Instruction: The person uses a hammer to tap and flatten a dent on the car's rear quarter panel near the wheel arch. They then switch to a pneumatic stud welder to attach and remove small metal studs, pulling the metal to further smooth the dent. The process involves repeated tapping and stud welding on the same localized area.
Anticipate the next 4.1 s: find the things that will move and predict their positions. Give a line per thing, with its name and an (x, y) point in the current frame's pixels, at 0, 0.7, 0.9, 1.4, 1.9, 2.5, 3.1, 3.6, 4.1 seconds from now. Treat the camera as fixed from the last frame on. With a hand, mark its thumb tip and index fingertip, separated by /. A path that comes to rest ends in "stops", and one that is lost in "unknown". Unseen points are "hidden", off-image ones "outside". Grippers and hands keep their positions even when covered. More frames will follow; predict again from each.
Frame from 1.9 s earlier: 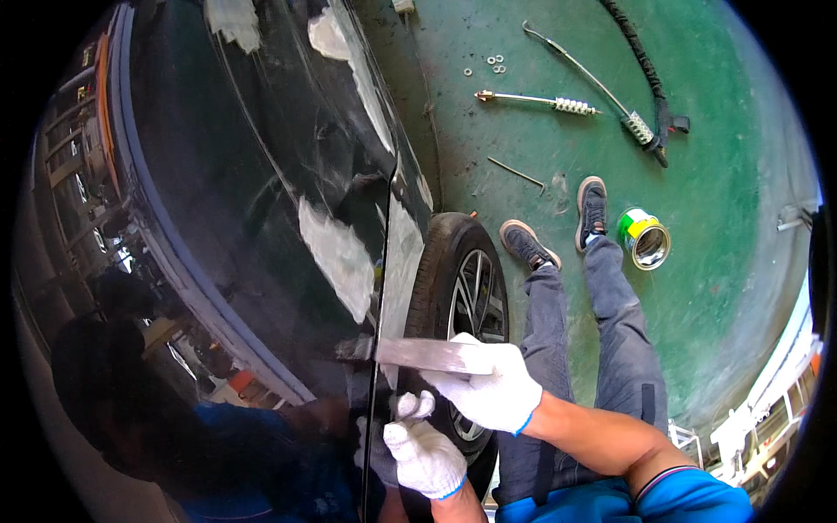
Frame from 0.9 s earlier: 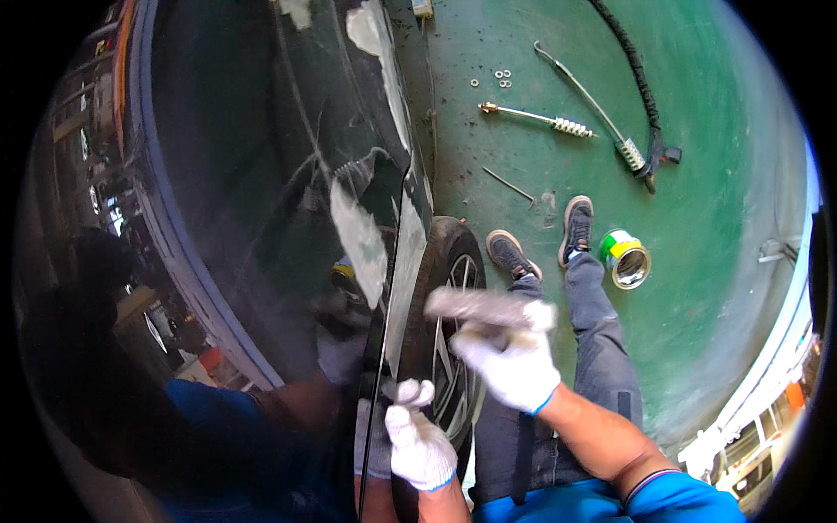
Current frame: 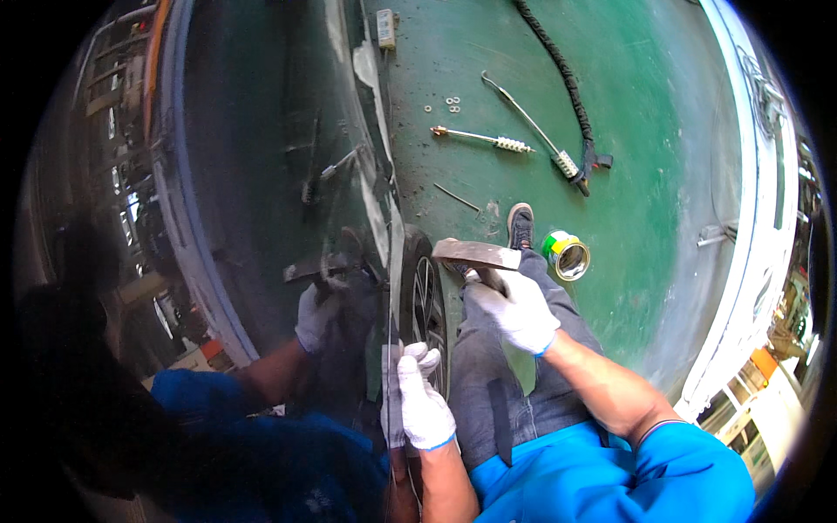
metal body hammer: (481, 264) (435, 269) (451, 267) (427, 284) (469, 249) (506, 265) (441, 242) (467, 225) (431, 244)
left hand: (400, 363)/(410, 344) (384, 372)/(386, 350) (384, 375)/(385, 353) (382, 376)/(381, 354) (380, 373)/(378, 350) (412, 358)/(401, 340) (378, 372)/(384, 353) (385, 374)/(387, 356) (382, 368)/(387, 347)
right hand: (475, 294)/(476, 276) (435, 293)/(439, 277) (432, 300)/(438, 286) (422, 302)/(428, 303) (445, 272)/(452, 275) (491, 276)/(488, 278) (431, 264)/(436, 263) (442, 242)/(444, 242) (418, 262)/(425, 254)

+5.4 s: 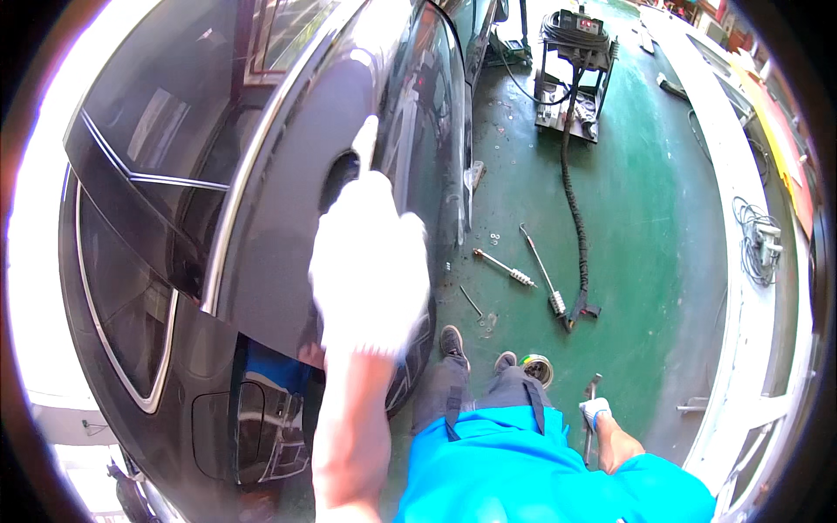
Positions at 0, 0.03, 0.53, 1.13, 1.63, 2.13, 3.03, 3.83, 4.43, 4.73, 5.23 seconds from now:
metal body hammer: (591, 396) (597, 396) (580, 347) (572, 328) (530, 349) (492, 300) (497, 304) (527, 287) (513, 275) (468, 260) (407, 284)
black rear car door: (333, 150) (353, 149) (278, 194) (516, 90) (552, 85) (518, 134) (522, 144) (582, 106) (559, 110) (520, 126) hidden
left hand: (401, 221)/(369, 183) (360, 259)/(320, 215) (214, 334)/(218, 335) (731, 369)/(726, 356) (578, 248)/(566, 205) (525, 232)/(516, 207) (588, 230)/(571, 202) (685, 139)/(672, 132) (611, 142)/(607, 141) (394, 266)/(393, 251) (366, 271)/(370, 259)
right hand: (581, 406)/(586, 411) (575, 401)/(580, 406) (574, 365)/(582, 368) (571, 366)/(579, 364) (537, 365)/(547, 364) (491, 316)/(500, 318) (494, 314)/(509, 318) (527, 300)/(538, 301) (508, 285)/(515, 290) (461, 276)/(461, 280) (400, 290)/(403, 299)

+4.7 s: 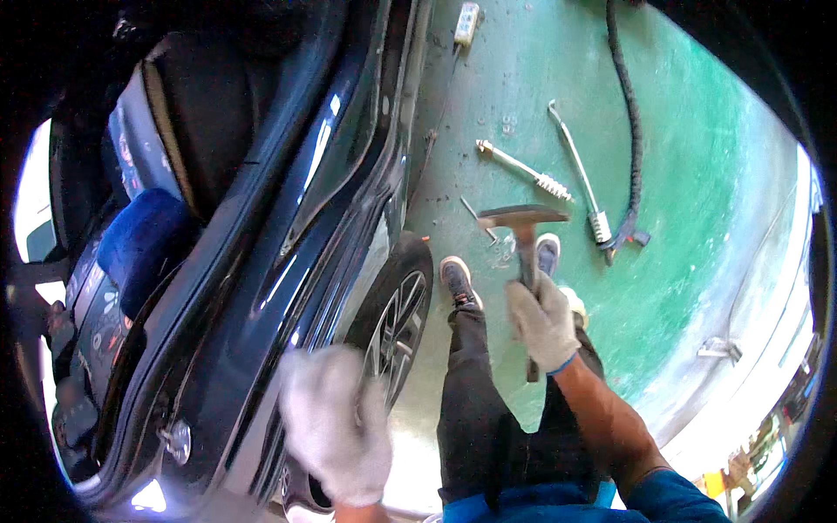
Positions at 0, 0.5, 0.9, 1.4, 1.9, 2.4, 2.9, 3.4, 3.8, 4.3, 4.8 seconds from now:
metal body hammer: (526, 248) (407, 288) (390, 299) (400, 289) (403, 282) (401, 283) (411, 276) (410, 289) (392, 304) (451, 318) (418, 314)
left hand: (379, 384)/(365, 351) (323, 353)/(322, 323) (332, 343)/(334, 318) (332, 344)/(336, 317) (333, 341)/(336, 316) stops
right hand: (514, 294)/(511, 292) (397, 319)/(405, 316) (379, 324)/(390, 315) (380, 320)/(390, 317) (384, 313)/(394, 312) (388, 313)/(393, 311) (391, 305)/(401, 307) (394, 316)/(399, 316) (383, 331)/(387, 327) (401, 335)/(400, 334) (386, 335)/(387, 337)

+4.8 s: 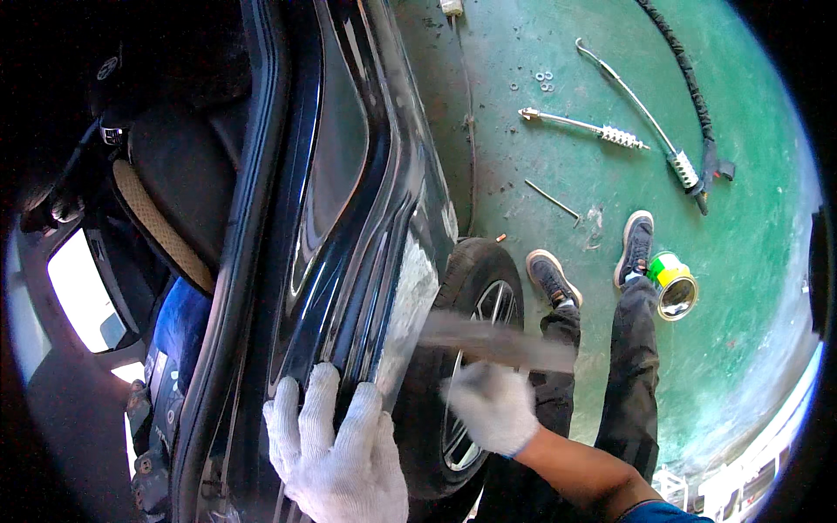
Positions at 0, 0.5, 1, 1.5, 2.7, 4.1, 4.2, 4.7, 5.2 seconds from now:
metal body hammer: (494, 350) (491, 348) (453, 352) (456, 365) (448, 403) (385, 337) (353, 332) (355, 351) (361, 342)
left hand: (372, 421)/(368, 396) (372, 417)/(366, 394) (373, 430)/(361, 407) (374, 452)/(357, 428) (380, 463)/(362, 443) (409, 469)/(378, 447) (401, 468)/(371, 450) (407, 469)/(380, 450) (416, 470)/(388, 445)
right hand: (455, 388)/(459, 387) (457, 391)/(463, 384) (453, 388)/(460, 377) (447, 402)/(452, 375) (438, 431)/(438, 408) (460, 364)/(395, 318) (446, 363)/(375, 316) (440, 369)/(385, 321) (462, 361)/(396, 328)

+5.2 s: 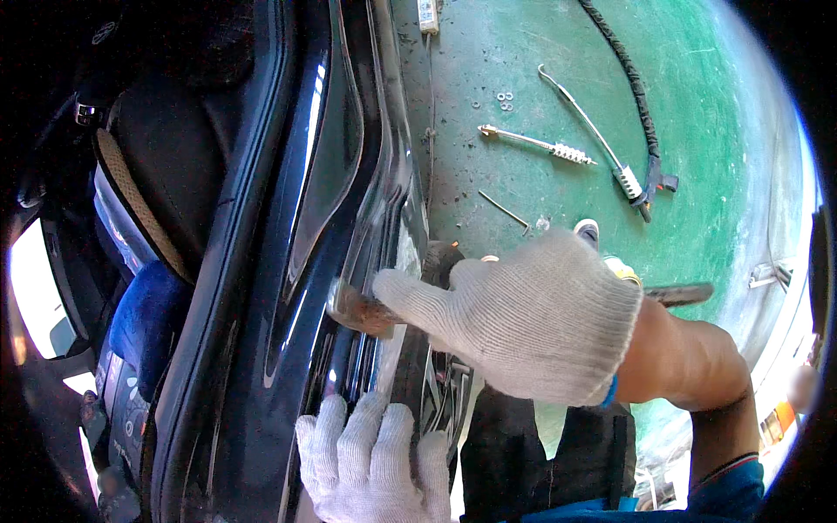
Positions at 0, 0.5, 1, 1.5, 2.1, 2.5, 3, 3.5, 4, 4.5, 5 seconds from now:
metal body hammer: (371, 312) (479, 289) (475, 316) (450, 313) (432, 307) (480, 293) (477, 282) (469, 257) (507, 251) (471, 280) (461, 289)
left hand: (428, 441)/(402, 416) (419, 439)/(400, 416) (420, 428)/(403, 409) (421, 430)/(401, 410) (424, 427)/(402, 409) (422, 426)/(404, 407) (428, 424)/(406, 402) (439, 421)/(410, 400) (443, 419)/(411, 398) (488, 454)/(470, 430) (519, 473)/(515, 461)
right hand: (465, 326)/(408, 294) (520, 331)/(518, 295) (432, 354)/(436, 327) (438, 342)/(445, 319) (428, 335)/(436, 322) (431, 330)/(439, 318) (435, 322)/(446, 317) (443, 299)/(455, 297) (446, 291)/(456, 292) (451, 312)/(458, 312) (434, 328)/(444, 322)

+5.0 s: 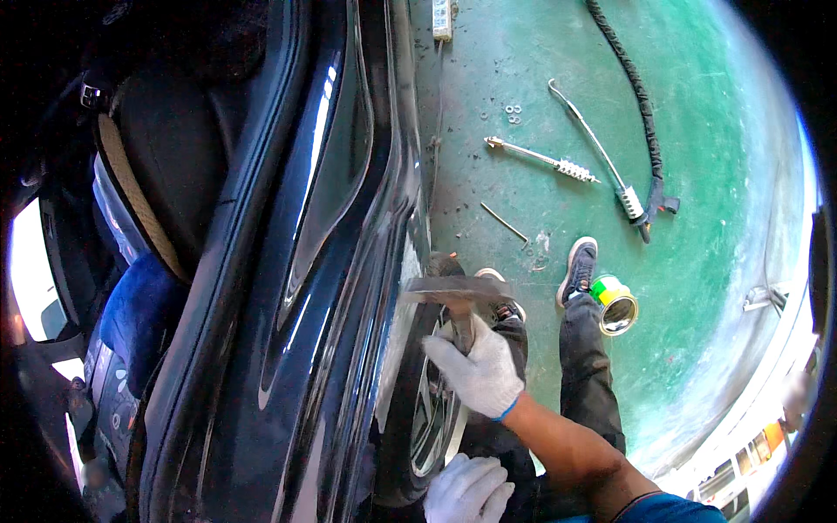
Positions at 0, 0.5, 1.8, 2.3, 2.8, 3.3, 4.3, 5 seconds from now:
metal body hammer: (459, 307) (457, 319) (500, 378) (469, 392) (433, 343) (494, 316) (472, 283) (506, 271)
left hand: (511, 489)/(507, 478) (513, 465)/(508, 459) (509, 465)/(499, 451) (508, 461)/(498, 440) (509, 463)/(502, 449) (508, 458)/(503, 446) (512, 448)/(508, 440) (513, 444)/(508, 435)
right hand: (430, 345)/(440, 339) (426, 353)/(439, 347) (429, 407)/(420, 381) (418, 420)/(414, 393) (415, 377)/(422, 350) (434, 350)/(443, 338) (439, 323)/(455, 321) (493, 308)/(502, 296)

